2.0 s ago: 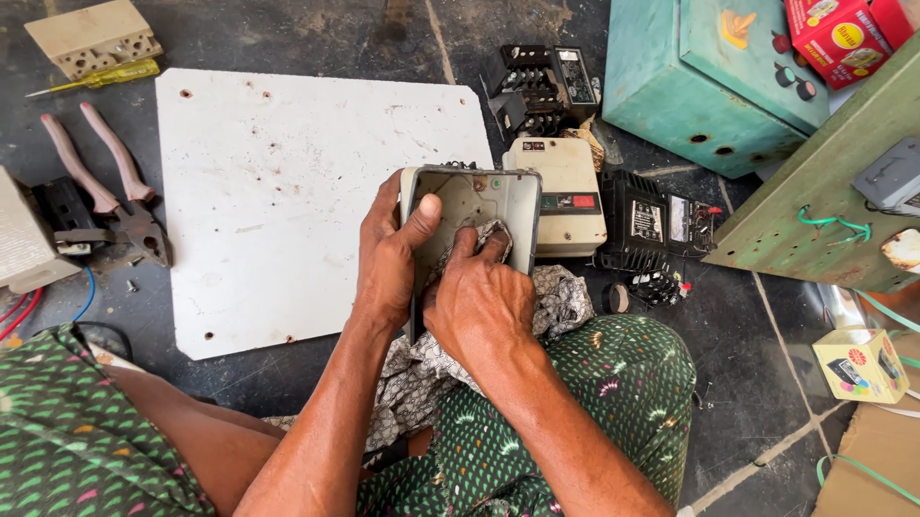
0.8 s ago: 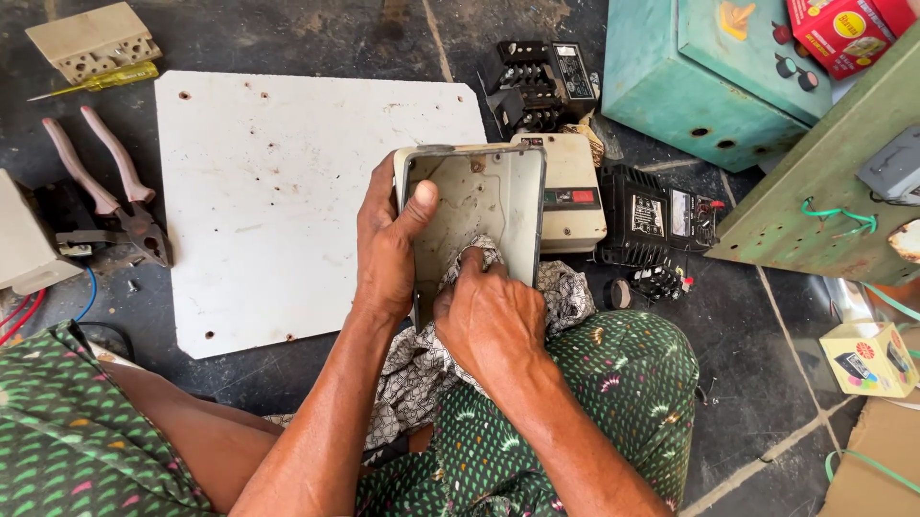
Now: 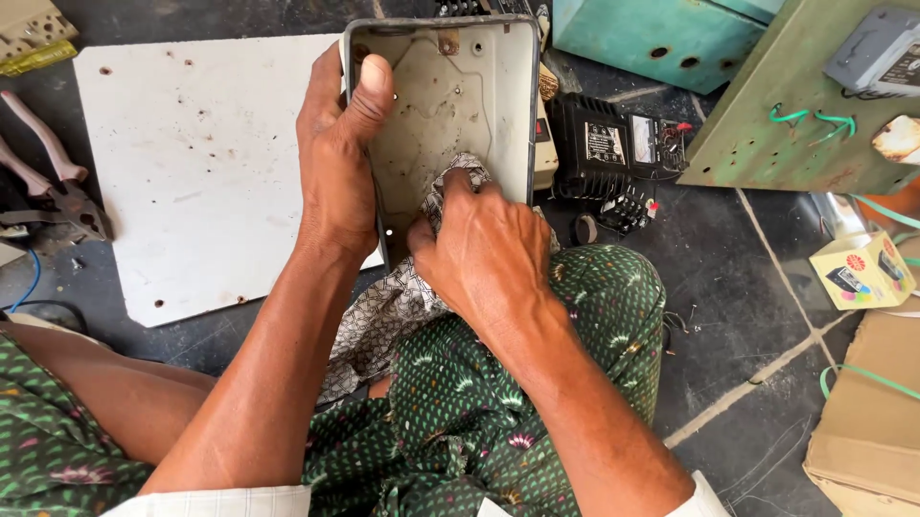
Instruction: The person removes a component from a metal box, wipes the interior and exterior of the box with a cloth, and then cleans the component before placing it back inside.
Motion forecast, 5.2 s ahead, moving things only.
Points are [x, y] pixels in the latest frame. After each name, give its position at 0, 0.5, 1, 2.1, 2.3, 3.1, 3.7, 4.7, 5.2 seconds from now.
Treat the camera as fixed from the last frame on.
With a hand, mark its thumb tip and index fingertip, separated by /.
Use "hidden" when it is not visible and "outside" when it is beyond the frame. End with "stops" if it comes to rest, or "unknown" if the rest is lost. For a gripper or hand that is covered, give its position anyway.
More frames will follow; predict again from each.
open beige metal box: [443, 126] [432, 120] [427, 121] [441, 140] [459, 144] [438, 155] [447, 155] [432, 164] [424, 156]
black-and-white patterned cloth: [417, 287] [414, 283] [417, 275] [414, 286] [416, 287] [412, 285] [416, 278] [395, 290] [402, 295]
left hand: [379, 77]/[374, 31] [363, 65]/[371, 35] [360, 65]/[363, 38] [371, 76]/[384, 50] [400, 90]/[412, 66] [373, 97]/[390, 76] [378, 107]/[377, 71] [340, 87]/[391, 99] [330, 76]/[376, 90]
right hand: [424, 227]/[461, 205] [429, 205]/[476, 117] [443, 201]/[439, 166] [415, 189]/[396, 133] [423, 184]/[420, 126] [423, 193]/[399, 125] [395, 157]/[393, 93] [396, 181]/[383, 151] [415, 221]/[396, 200]

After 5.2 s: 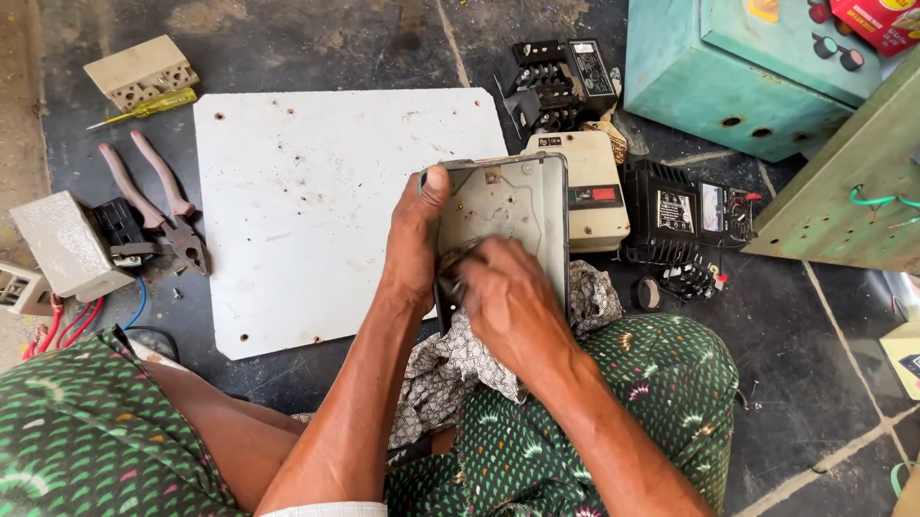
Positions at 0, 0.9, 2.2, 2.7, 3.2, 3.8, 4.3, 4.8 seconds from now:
right hand: [484, 288]/[466, 267] [469, 303]/[479, 242] [461, 291]/[466, 223] [478, 306]/[484, 242] [473, 309]/[482, 266] [470, 310]/[481, 253] [472, 298]/[467, 257] [473, 305]/[464, 259]

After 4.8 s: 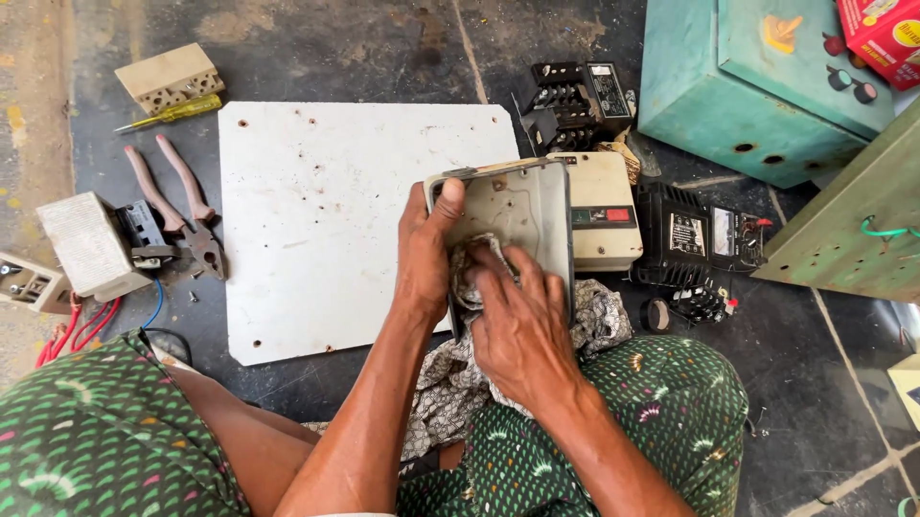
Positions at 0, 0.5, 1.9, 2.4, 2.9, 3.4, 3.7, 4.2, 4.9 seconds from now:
open beige metal box: [502, 240] [500, 241] [496, 239] [497, 240] [501, 235] [508, 244] [512, 244] [487, 228] [490, 229]
black-and-white patterned cloth: [471, 359] [471, 361] [480, 358] [474, 357] [476, 355] [476, 371] [477, 375] [500, 347] [475, 359]
left hand: [453, 179]/[462, 185] [456, 181]/[459, 185] [460, 187]/[453, 182] [482, 193]/[459, 182] [476, 201]/[460, 184] [481, 206]/[471, 181] [491, 211]/[471, 185] [463, 191]/[438, 161] [480, 205]/[449, 164]
right hand: [486, 318]/[478, 272] [485, 328]/[484, 298] [504, 309]/[499, 303] [495, 301]/[516, 239] [494, 327]/[505, 323] [478, 329]/[475, 290] [474, 342]/[471, 325] [535, 291]/[527, 269] [470, 313]/[479, 301]

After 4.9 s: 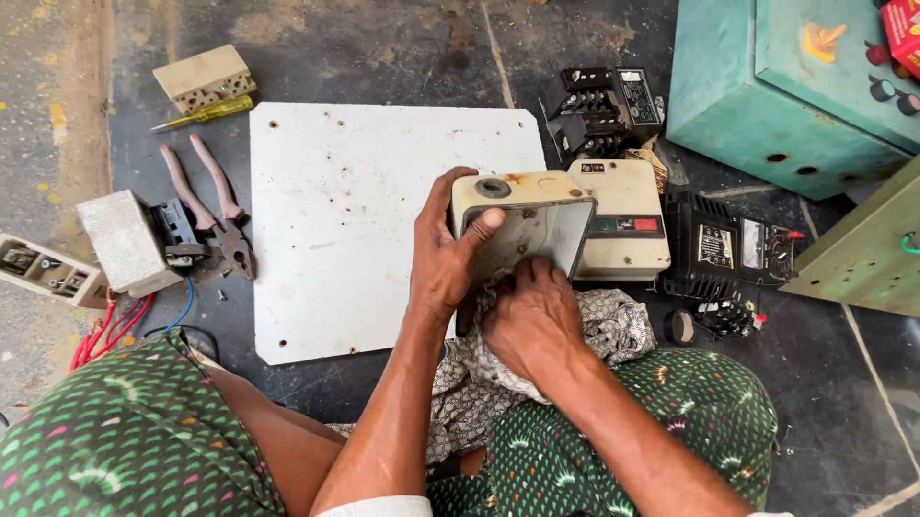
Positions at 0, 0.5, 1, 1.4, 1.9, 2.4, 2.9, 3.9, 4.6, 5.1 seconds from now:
black-and-white patterned cloth: [496, 366] [494, 370] [501, 376] [506, 375] [523, 372] [507, 375] [502, 364] [513, 373] [507, 358] [513, 371]
left hand: [509, 214]/[478, 171] [520, 223]/[480, 175] [527, 235]/[483, 176] [520, 227]/[474, 178] [513, 231]/[464, 185] [515, 225]/[465, 181] [512, 219]/[466, 182] [509, 213]/[463, 168] [484, 207]/[458, 167] [478, 210]/[455, 174]
right hand: [493, 320]/[501, 307] [489, 316]/[494, 306] [491, 308]/[488, 284] [509, 327]/[514, 326] [474, 339]/[463, 310] [479, 349]/[477, 320] [519, 312]/[512, 306] [497, 336]/[481, 308] [545, 303]/[521, 284] [500, 318]/[504, 300]

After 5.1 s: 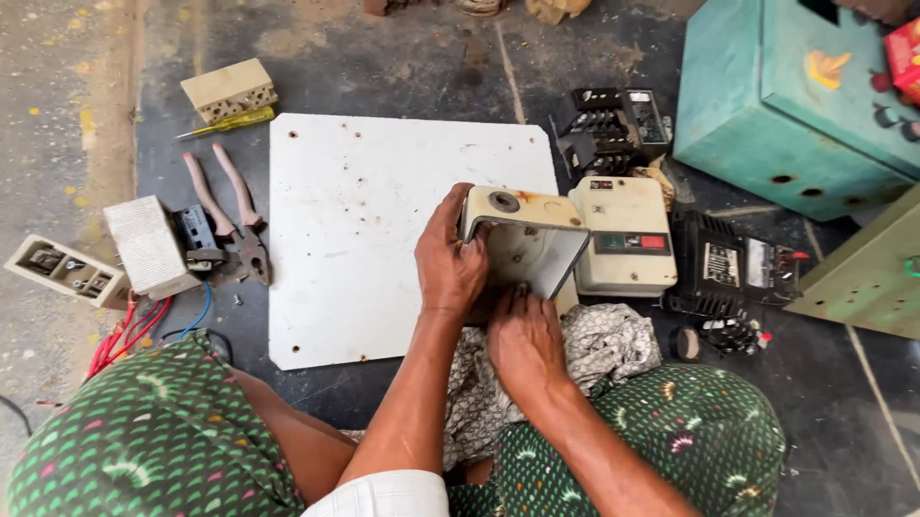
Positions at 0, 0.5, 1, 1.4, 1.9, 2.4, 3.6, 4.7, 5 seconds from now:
open beige metal box: [525, 248] [525, 248] [525, 245] [523, 245] [518, 243] [514, 261] [524, 282] [514, 271] [518, 273]
black-and-white patterned cloth: [517, 376] [515, 375] [516, 376] [515, 376] [508, 351] [498, 345] [496, 359] [497, 346] [494, 355]
left hand: [487, 220]/[465, 186] [497, 215]/[468, 183] [493, 217]/[466, 182] [498, 214]/[469, 183] [505, 212]/[471, 191] [484, 226]/[487, 212] [488, 230]/[498, 236] [481, 222]/[485, 228] [483, 223]/[483, 225]
right hand: [506, 324]/[510, 307] [508, 330]/[503, 333] [493, 337]/[487, 328] [487, 329]/[495, 343] [523, 261]/[524, 249] [518, 265]/[515, 248] [488, 259]/[489, 250] [531, 254]/[530, 231] [488, 264]/[501, 250]

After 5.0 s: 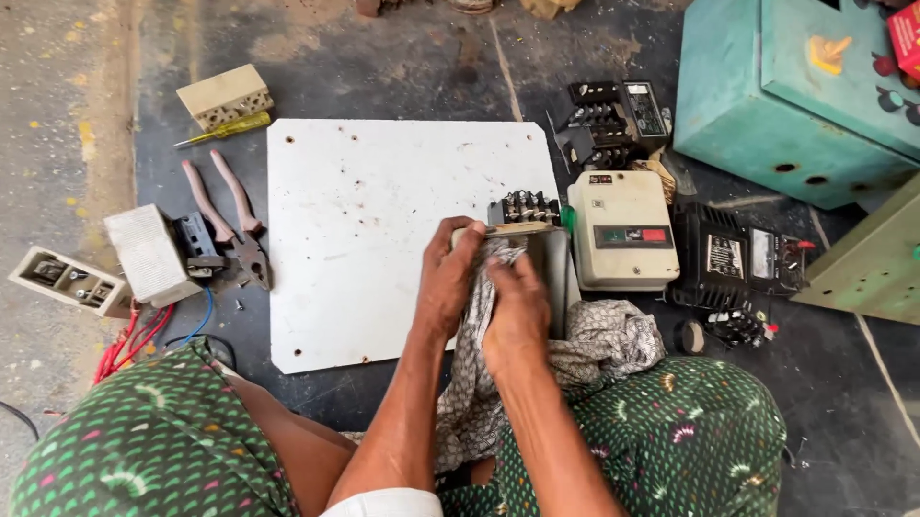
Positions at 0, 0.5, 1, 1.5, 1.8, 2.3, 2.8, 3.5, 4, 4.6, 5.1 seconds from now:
open beige metal box: [517, 276] [477, 286] [462, 283] [462, 283] [473, 285] [474, 267] [475, 268] [480, 262] [487, 261] [495, 256] [492, 252]
black-and-white patterned cloth: [496, 359] [523, 353] [506, 375] [506, 376] [515, 386] [510, 382] [510, 374] stops
left hand: [480, 227]/[481, 228] [460, 191]/[450, 206] [476, 199]/[441, 208] [477, 203]/[440, 207] [475, 201]/[441, 207] [468, 198]/[449, 194] [465, 196]/[452, 196] [463, 195]/[449, 194] [468, 199]/[458, 188] [452, 209]/[460, 190] [451, 209]/[450, 185]
right hand: [487, 267]/[500, 252] [569, 267]/[592, 249] [501, 280]/[486, 256] [473, 284]/[465, 240] [492, 353]/[495, 354] [456, 322]/[449, 318] [489, 290]/[493, 298] [489, 281]/[487, 278] [514, 285]/[511, 268] [466, 322]/[461, 323] [458, 318]/[454, 308]

